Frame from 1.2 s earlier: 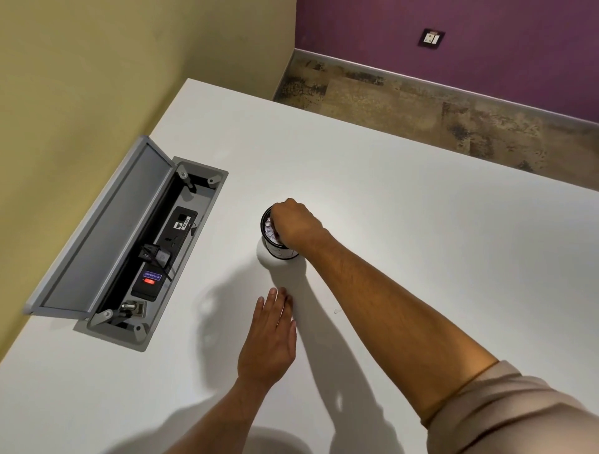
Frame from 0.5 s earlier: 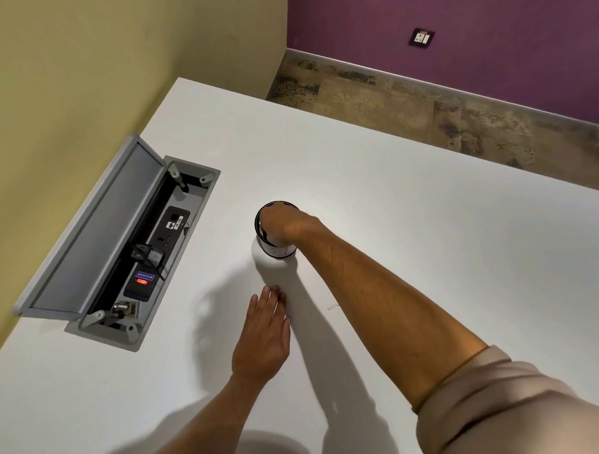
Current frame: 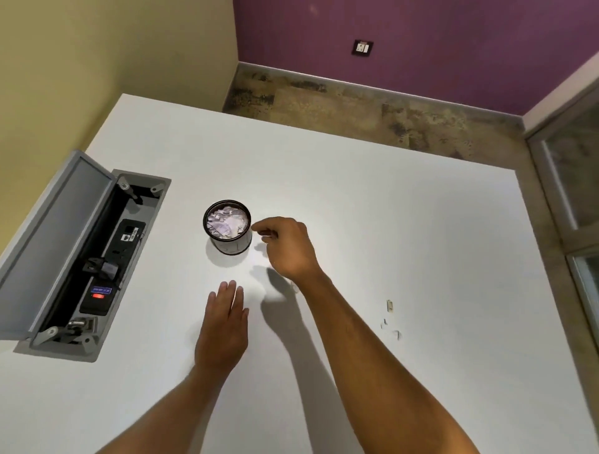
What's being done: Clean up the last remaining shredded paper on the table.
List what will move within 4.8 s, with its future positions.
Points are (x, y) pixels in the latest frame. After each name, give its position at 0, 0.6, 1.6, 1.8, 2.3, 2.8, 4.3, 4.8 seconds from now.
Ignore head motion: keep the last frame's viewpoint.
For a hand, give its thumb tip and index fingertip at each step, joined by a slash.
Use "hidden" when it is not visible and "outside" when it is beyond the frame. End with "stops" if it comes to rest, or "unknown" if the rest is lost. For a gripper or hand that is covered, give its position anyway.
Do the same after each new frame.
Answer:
small shredded paper scraps: (391, 329) (391, 329) (391, 329) (388, 360) (390, 367) (398, 396) hidden (251, 229)
small beige paper scrap: (389, 305) (389, 305) (389, 305) (389, 305) (389, 305) (389, 305) hidden (224, 222)
left hand: (241, 311)/(237, 294) (308, 309)/(304, 278) (344, 358)/(339, 323) (346, 354)/(354, 319) (361, 369)/(366, 352) (331, 390)/(344, 377) (264, 297)/(262, 289) (222, 217)/(226, 211)
right hand: (278, 242)/(254, 230) (396, 325)/(402, 312) (363, 362)/(381, 336) (374, 361)/(387, 333) (384, 381)/(370, 366) (382, 384)/(372, 371) (302, 323)/(300, 320) (254, 225)/(251, 219)

